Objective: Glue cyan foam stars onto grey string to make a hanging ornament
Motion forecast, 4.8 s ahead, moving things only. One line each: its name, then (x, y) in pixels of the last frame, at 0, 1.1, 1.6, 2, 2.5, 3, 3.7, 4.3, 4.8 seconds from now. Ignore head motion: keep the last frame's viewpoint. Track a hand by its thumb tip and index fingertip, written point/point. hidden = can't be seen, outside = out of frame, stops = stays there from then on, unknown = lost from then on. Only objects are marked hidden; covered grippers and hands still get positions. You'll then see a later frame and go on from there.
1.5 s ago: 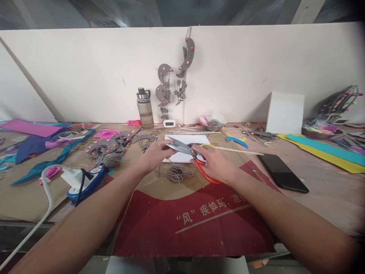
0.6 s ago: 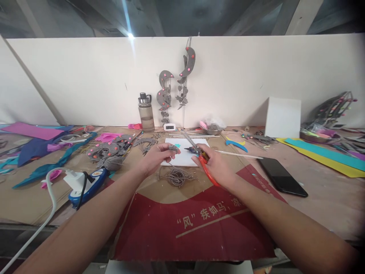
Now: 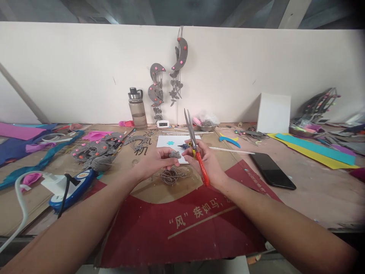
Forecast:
small grey foam star: (175, 155) (177, 151) (179, 156) (178, 155) (178, 155) (182, 158) (168, 165) stops
left hand: (179, 161)/(178, 163) (176, 156)/(178, 153) (181, 162)/(185, 152) (180, 161)/(183, 151) (181, 162)/(183, 151) (182, 162)/(184, 152) (175, 153)/(176, 151) (181, 161)/(182, 165) (183, 157)/(181, 162)

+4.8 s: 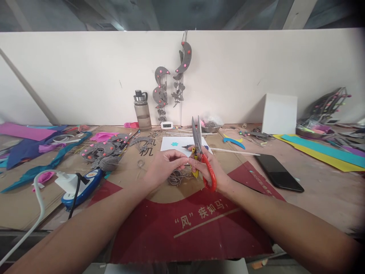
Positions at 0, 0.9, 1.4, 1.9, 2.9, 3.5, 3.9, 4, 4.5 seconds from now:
small grey foam star: (174, 166) (174, 166) (174, 166) (174, 166) (174, 166) (174, 166) (173, 163) (172, 163) (174, 148)
left hand: (188, 158)/(186, 162) (191, 161)/(186, 163) (192, 162)/(187, 166) (174, 145)/(175, 149) (190, 162)/(186, 162) (176, 146)/(176, 153) (176, 167)/(174, 162) (175, 167)/(172, 163) (178, 150)/(177, 150)
right hand: (188, 160)/(190, 151) (188, 162)/(190, 152) (187, 163)/(190, 151) (193, 155)/(194, 147) (187, 161)/(190, 151) (193, 153)/(194, 146) (191, 155)/(194, 148) stops

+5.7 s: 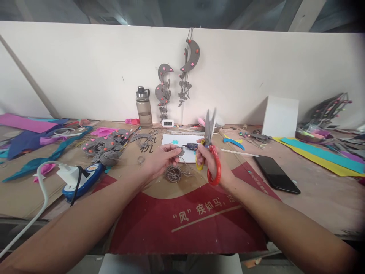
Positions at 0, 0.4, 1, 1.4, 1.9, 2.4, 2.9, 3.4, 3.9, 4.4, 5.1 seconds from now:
red and yellow handled scissors: (209, 147) (193, 153) (193, 156) (193, 158) (194, 155) (206, 149) (203, 148) (198, 151) stops
small grey foam star: (180, 151) (176, 144) (177, 147) (178, 147) (177, 146) (179, 148) (173, 138) (166, 135) stops
left hand: (183, 150)/(181, 153) (179, 145)/(178, 144) (180, 147)/(179, 146) (181, 147)/(179, 144) (179, 146)/(179, 145) (181, 148)/(180, 143) (175, 140)/(176, 135) (161, 129)/(164, 140) stops
right hand: (198, 147)/(199, 144) (186, 161)/(188, 149) (186, 162)/(186, 156) (185, 164)/(188, 160) (186, 161)/(188, 159) (194, 153)/(196, 145) (194, 151)/(194, 147) (201, 154)/(197, 148) (200, 155)/(197, 148) stops

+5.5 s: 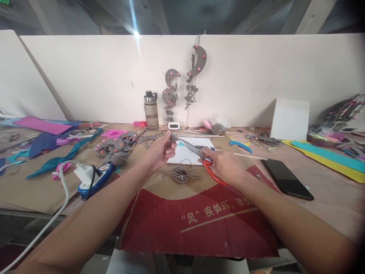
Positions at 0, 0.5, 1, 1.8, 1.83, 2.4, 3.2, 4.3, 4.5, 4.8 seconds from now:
left hand: (171, 131)/(172, 141) (176, 139)/(176, 133) (179, 142)/(174, 134) (180, 143)/(175, 136) (180, 143)/(175, 136) (182, 145)/(180, 137) (174, 134)/(174, 140) stops

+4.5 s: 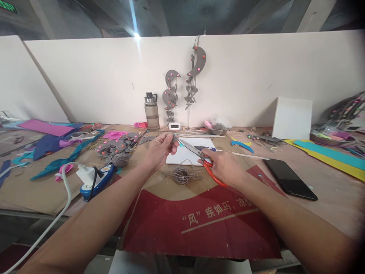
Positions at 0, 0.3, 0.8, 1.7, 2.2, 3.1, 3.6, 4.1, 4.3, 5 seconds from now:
red and yellow handled scissors: (202, 157) (203, 157) (212, 147) (214, 147) (214, 149) (212, 151) (205, 152) (198, 157) stops
small grey foam star: (175, 140) (175, 139) (180, 142) (193, 155) (187, 153) (194, 156) (184, 146) stops
left hand: (173, 133)/(173, 141) (174, 134)/(173, 141) (183, 143)/(184, 146) (196, 157)/(193, 161) (185, 154)/(192, 149) (196, 161)/(193, 163) (185, 148)/(178, 151) stops
right hand: (206, 160)/(203, 156) (203, 160)/(203, 156) (201, 153)/(202, 147) (201, 155)/(205, 144) (201, 153)/(204, 145) (198, 155)/(204, 150) (197, 155)/(196, 151) (192, 163)/(193, 163) stops

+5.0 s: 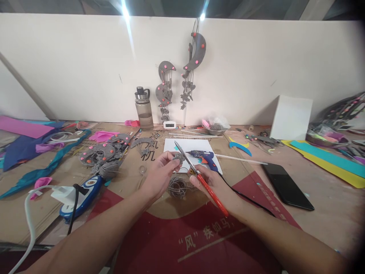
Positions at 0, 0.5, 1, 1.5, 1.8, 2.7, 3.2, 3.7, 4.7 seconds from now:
red and yellow handled scissors: (196, 171) (195, 172) (196, 172) (203, 164) (204, 163) (195, 173) (195, 173) (195, 174) (197, 170)
left hand: (181, 160)/(173, 164) (181, 160)/(174, 164) (181, 160)/(174, 163) (180, 159)/(176, 160) (180, 159)/(176, 160) (178, 162)/(172, 162) (178, 162)/(173, 163) (178, 162)/(173, 163) (177, 158)/(177, 158)
right hand: (189, 181)/(189, 178) (189, 182)/(190, 180) (190, 180)/(187, 176) (197, 170)/(193, 166) (196, 171)/(194, 165) (191, 183)/(197, 184) (191, 183)/(198, 185) (190, 185)/(192, 185) (192, 178)/(190, 176)

